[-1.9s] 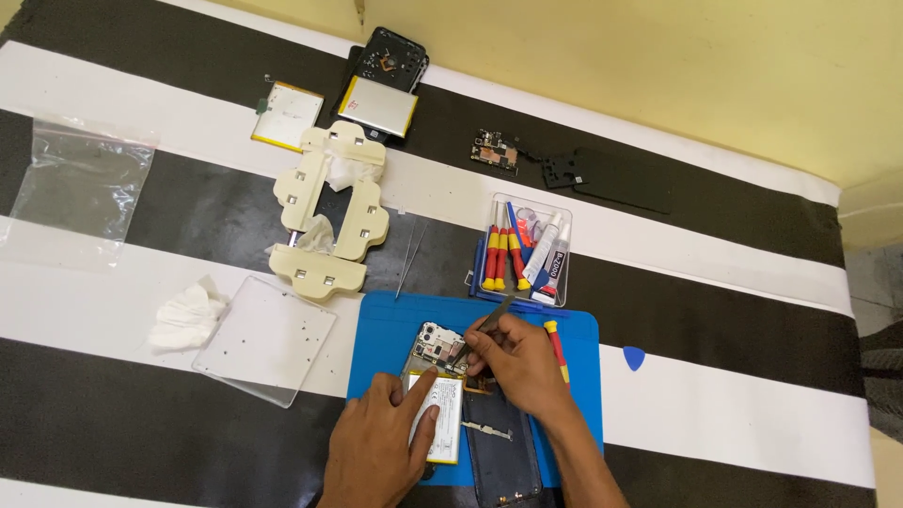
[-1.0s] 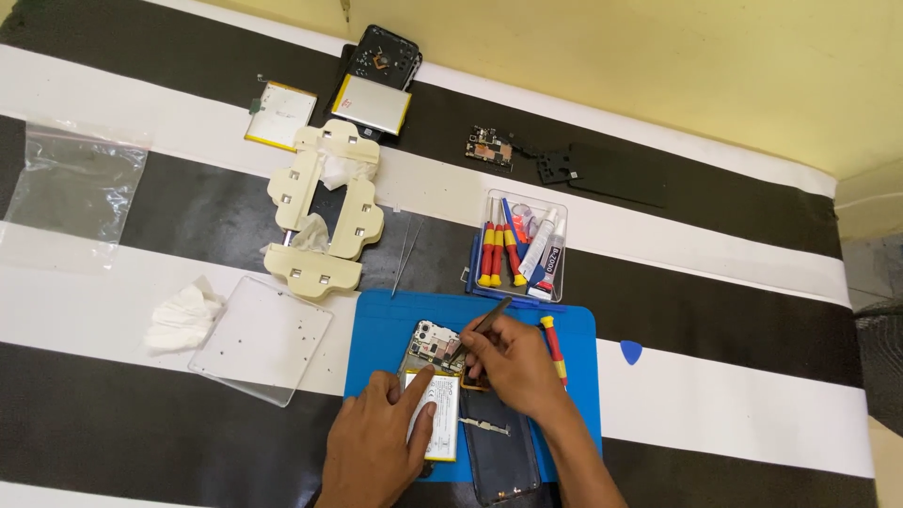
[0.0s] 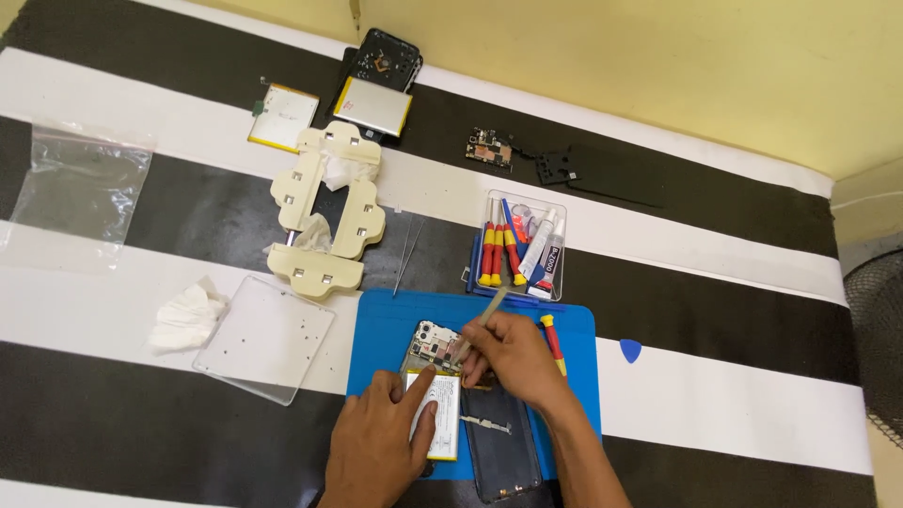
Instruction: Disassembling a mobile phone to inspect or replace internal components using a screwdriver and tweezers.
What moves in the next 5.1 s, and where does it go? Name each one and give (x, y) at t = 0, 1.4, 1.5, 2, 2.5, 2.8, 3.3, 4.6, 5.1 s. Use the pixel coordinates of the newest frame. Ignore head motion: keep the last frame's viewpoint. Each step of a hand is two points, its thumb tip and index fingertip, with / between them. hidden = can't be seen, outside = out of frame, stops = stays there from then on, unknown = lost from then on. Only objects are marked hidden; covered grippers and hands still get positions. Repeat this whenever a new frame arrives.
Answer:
metal tweezers: (483, 322) (497, 320) (489, 328) (484, 326) (485, 326) (480, 326) (480, 324) (502, 325) (563, 339)
red and yellow screwdriver: (557, 354) (557, 354) (557, 354) (557, 354) (557, 354) (557, 354) (557, 354) (557, 354) (568, 379)
left hand: (433, 407)/(429, 369) (433, 407)/(431, 368) (432, 408)/(431, 369) (434, 407)/(432, 370) (432, 408)/(431, 369) (435, 410)/(432, 371) (432, 408)/(431, 370) (424, 408)/(403, 367) (445, 446)/(401, 404)
right hand: (462, 328)/(461, 349) (479, 330)/(475, 345) (473, 336)/(466, 346) (465, 341)/(459, 355) (462, 340)/(460, 356) (459, 342)/(458, 359) (460, 337)/(456, 349) (487, 335)/(483, 325) (553, 346)/(563, 314)

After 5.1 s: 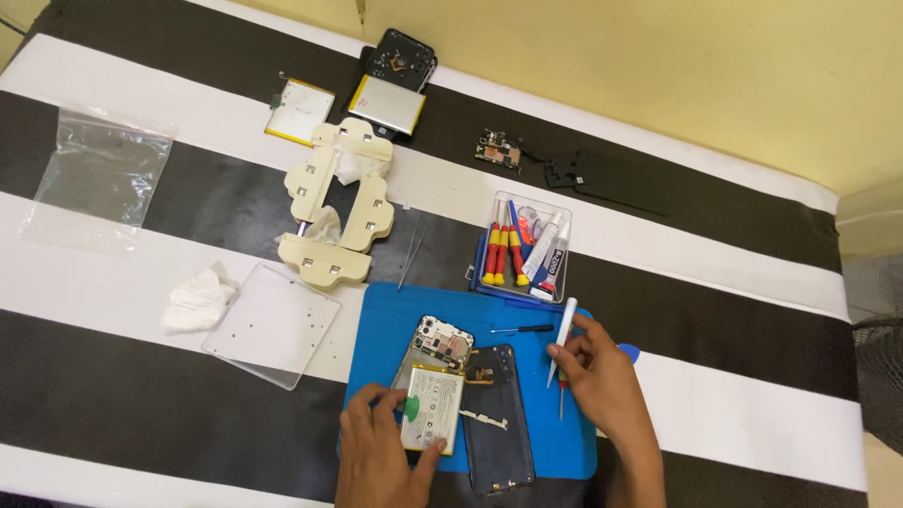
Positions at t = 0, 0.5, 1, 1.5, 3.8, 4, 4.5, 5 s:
metal tweezers: (562, 340) (583, 355) (627, 383) (635, 387) stops
battery with green pull tab: (432, 409) (449, 412) (475, 476) (512, 485) (585, 435) stops
phone chassis with orange ribbon cable: (432, 363) (432, 363) (432, 363) (432, 363) (443, 379) (462, 428) stops
display panel with dark backing: (624, 182) (624, 182) (624, 182) (624, 182) (657, 322) (592, 369) (529, 390) (543, 385)
red and yellow screwdriver: (563, 378) (582, 377) stops
left hand: (441, 440)/(400, 397) (445, 430)/(422, 391) (457, 474)/(448, 453) (488, 501)/(471, 454) (394, 422)/(396, 398) (453, 435)/(438, 379) (451, 428)/(425, 367) (444, 394)/(466, 378)
right hand: (552, 347)/(563, 317) (584, 370)/(595, 341) (610, 425)/(614, 408) (556, 479)/(550, 471) (730, 347)/(729, 373) (667, 400)/(662, 420) (592, 418)/(598, 438) (633, 394)/(619, 392)

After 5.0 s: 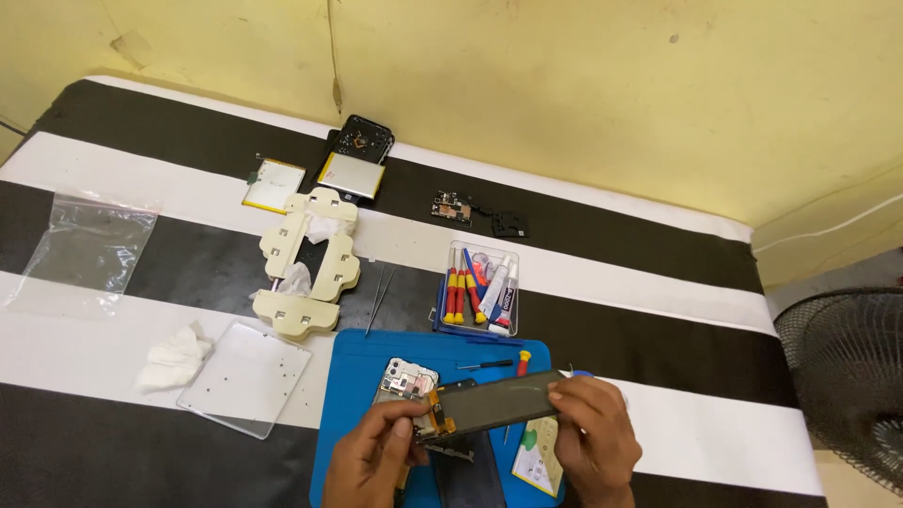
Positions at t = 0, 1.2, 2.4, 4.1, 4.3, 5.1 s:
phone chassis with orange ribbon cable: (401, 394) (401, 394) (382, 395) (393, 399) stops
dark phone back cover: (466, 466) (466, 466) (430, 451) (437, 395) (437, 395) hidden
display panel with dark backing: (494, 405) hidden (608, 453) (555, 250) stops

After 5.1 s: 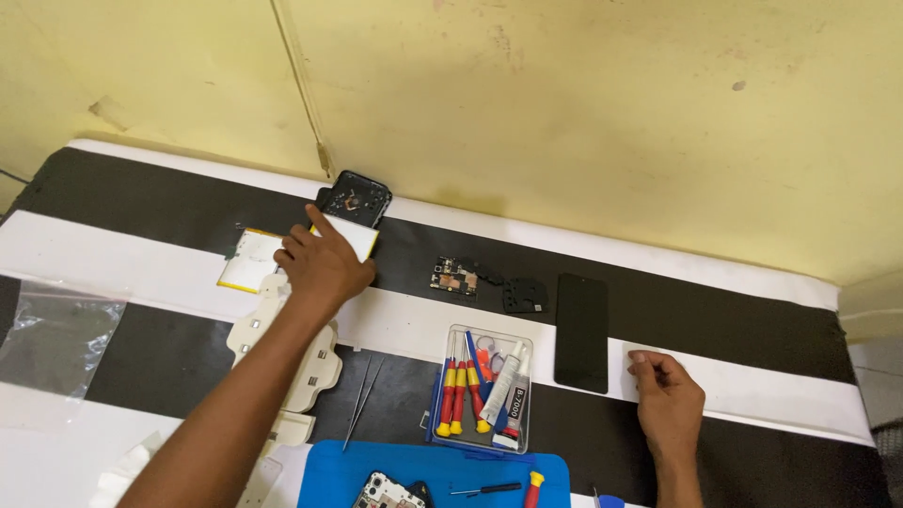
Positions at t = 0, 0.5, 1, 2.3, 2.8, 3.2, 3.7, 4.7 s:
black phone body with silver battery: (350, 220) (353, 222) (352, 221) (348, 218) (341, 217) (336, 214) (322, 210) (308, 209)
left hand: (373, 264)/(306, 208) (380, 262)/(308, 218) (369, 263)/(306, 211) (367, 273)/(302, 200) (362, 264)/(296, 205) (355, 262)/(294, 214) (347, 257)/(278, 213) (337, 254)/(272, 219)
right hand: (639, 355)/(632, 358) (638, 355)/(631, 358) (637, 354)/(630, 357) (638, 354)/(629, 357) (639, 354)/(630, 357) (638, 353)/(630, 355) (659, 356)/(651, 349) (345, 242)/(359, 240)

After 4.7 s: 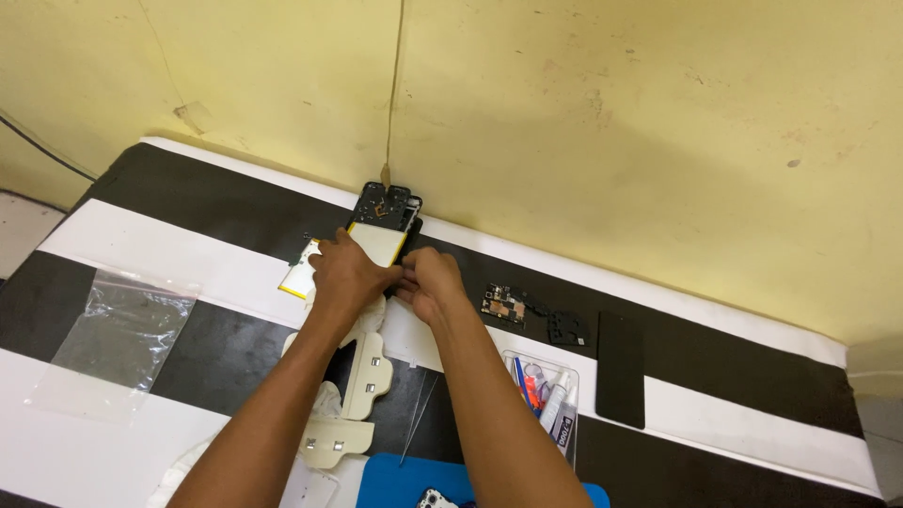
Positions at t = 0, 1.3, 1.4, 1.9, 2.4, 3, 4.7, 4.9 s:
display panel with silver backing: (408, 243) (407, 255) (409, 256) (470, 278) (664, 459) outside outside outside
black phone body with silver battery: (380, 230) (385, 231) (381, 231) (389, 242) (412, 249) (410, 260) stops
left hand: (400, 274)/(338, 235) (406, 264)/(361, 253) (402, 262)/(359, 255) (407, 275)/(351, 246) (437, 295)/(375, 246) (511, 450)/(504, 406) outside outside
right hand: (404, 263)/(411, 262) (408, 267)/(408, 273) (416, 267)/(417, 273) (492, 294)/(493, 292) (644, 495)/(637, 473) outside outside outside

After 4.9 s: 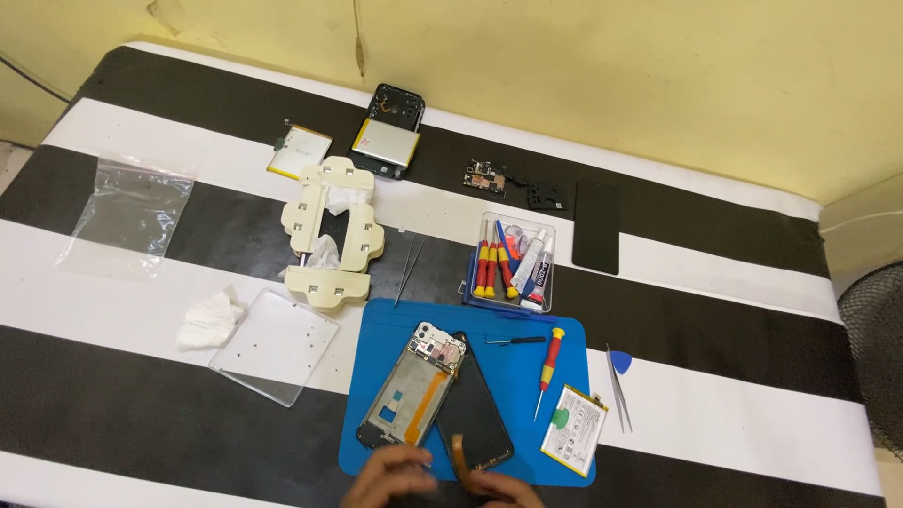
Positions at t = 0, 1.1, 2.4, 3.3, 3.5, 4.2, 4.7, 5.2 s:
phone chassis with orange ribbon cable: (411, 389) (414, 379) (431, 400) (414, 392) stops
thin silver bracket: hidden (411, 444) (411, 444) (411, 444) (411, 444) (403, 435) (473, 424) (473, 436)
display panel with silver backing: (461, 495) (483, 485) (390, 469) (593, 423) (579, 419) stops
left hand: (422, 506)/(430, 463) (410, 413)/(379, 380) (387, 401)/(388, 400) (383, 408)/(394, 362) (382, 411)/(391, 363) (381, 390)/(386, 364) (386, 392)/(389, 365) (381, 386)/(389, 361)
right hand: outside/(484, 476) (512, 503)/(517, 483) (445, 466)/(431, 457) (633, 452)/(637, 431) (621, 440)/(625, 428) (421, 445)/(425, 436) (488, 445)/(487, 434) (570, 444)/(625, 414)

